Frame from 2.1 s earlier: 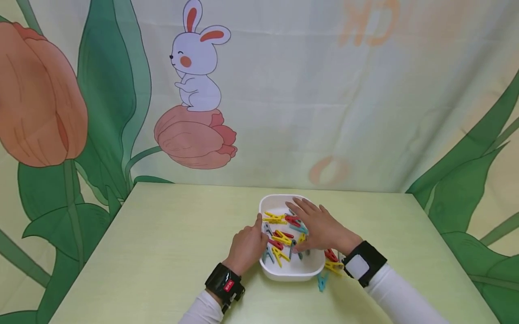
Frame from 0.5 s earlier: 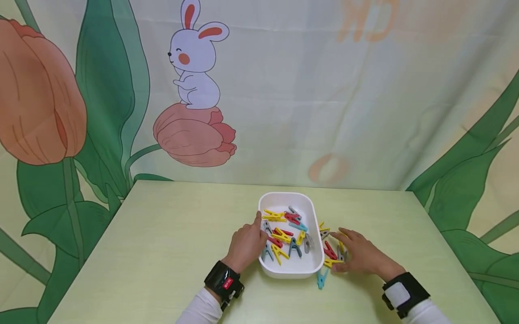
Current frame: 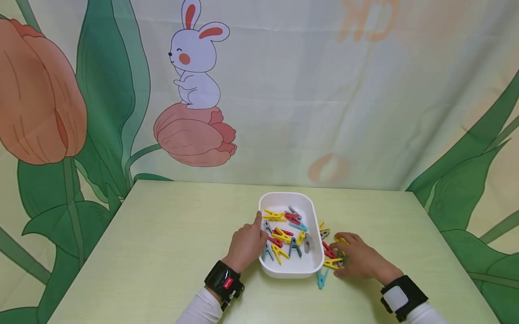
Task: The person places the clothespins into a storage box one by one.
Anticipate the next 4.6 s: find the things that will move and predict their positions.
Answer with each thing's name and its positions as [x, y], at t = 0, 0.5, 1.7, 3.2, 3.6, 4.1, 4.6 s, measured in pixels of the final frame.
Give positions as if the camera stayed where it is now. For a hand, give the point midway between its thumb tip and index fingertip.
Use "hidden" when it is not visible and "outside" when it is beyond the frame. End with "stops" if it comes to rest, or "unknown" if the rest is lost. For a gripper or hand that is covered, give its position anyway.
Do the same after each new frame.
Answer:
yellow clothespin: [332, 264] [333, 260] [336, 251] [314, 197] [295, 197] [285, 206] [283, 223]
right hand: [318, 250] [319, 250] [320, 240] [301, 198] [284, 197] [275, 204] [274, 204]

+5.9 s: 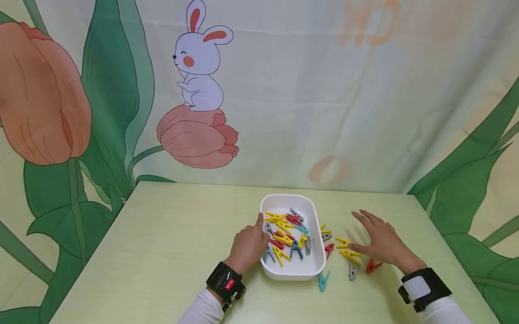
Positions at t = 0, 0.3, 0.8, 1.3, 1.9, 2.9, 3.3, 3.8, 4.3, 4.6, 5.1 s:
red clothespin: [373, 265] [373, 265] [373, 265] [369, 269] [373, 270] [368, 236] [351, 220] [331, 210] [309, 209] [298, 215] [288, 229]
right hand: [334, 221] [336, 234] [337, 252] [338, 257] [351, 260] [350, 230] [334, 218] [317, 209] [298, 208] [288, 213] [279, 224]

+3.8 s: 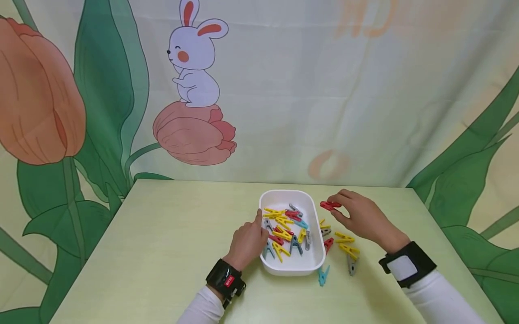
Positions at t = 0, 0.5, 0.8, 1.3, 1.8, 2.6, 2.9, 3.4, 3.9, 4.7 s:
red clothespin: [330, 205] [308, 205] [297, 211] [287, 225] [285, 230] [283, 239] stops
right hand: [316, 204] [296, 204] [287, 209] [278, 220] [276, 226] [281, 220] [289, 219] [305, 218] [316, 222] [322, 234]

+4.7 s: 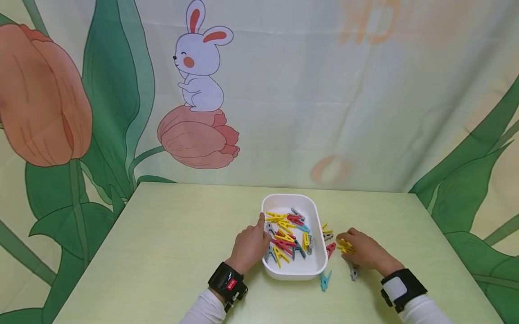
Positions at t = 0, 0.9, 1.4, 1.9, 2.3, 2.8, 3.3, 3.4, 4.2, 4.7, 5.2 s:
yellow clothespin: [345, 245] [347, 246] [348, 237] [353, 225] [342, 222] [321, 227] [304, 238] [303, 240] [287, 254] [279, 270] [279, 270]
right hand: [324, 239] [327, 238] [328, 230] [330, 218] [320, 216] [300, 220] [286, 231] [286, 233] [277, 244] [280, 239] [292, 227]

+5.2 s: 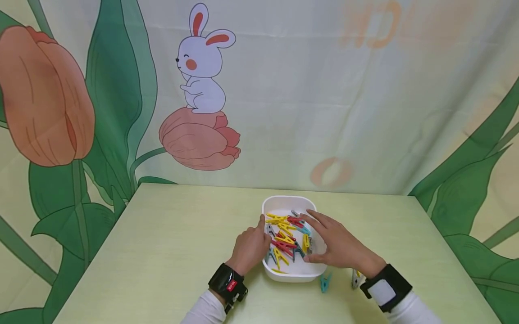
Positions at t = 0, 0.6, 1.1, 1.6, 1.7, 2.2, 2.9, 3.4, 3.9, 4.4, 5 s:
red clothespin: [330, 252] [330, 252] [330, 252] [330, 249] [331, 249] [332, 249] [333, 245] [340, 237] [338, 223] [326, 214] [300, 216]
right hand: [292, 229] [310, 220] [310, 232] [309, 239] [309, 239] [310, 239] [312, 237] [320, 230] [320, 215] [308, 208] [285, 212]

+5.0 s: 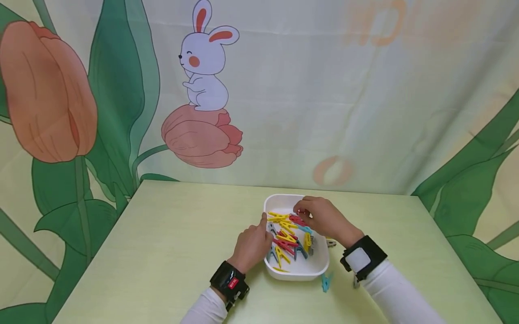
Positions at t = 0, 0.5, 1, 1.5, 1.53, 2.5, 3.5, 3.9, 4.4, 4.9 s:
red clothespin: [302, 214] [293, 219] [273, 227] stops
right hand: [287, 210] [280, 210] [276, 206] [292, 202] [293, 201] [323, 219] [326, 251] [327, 256] [330, 259] [336, 255]

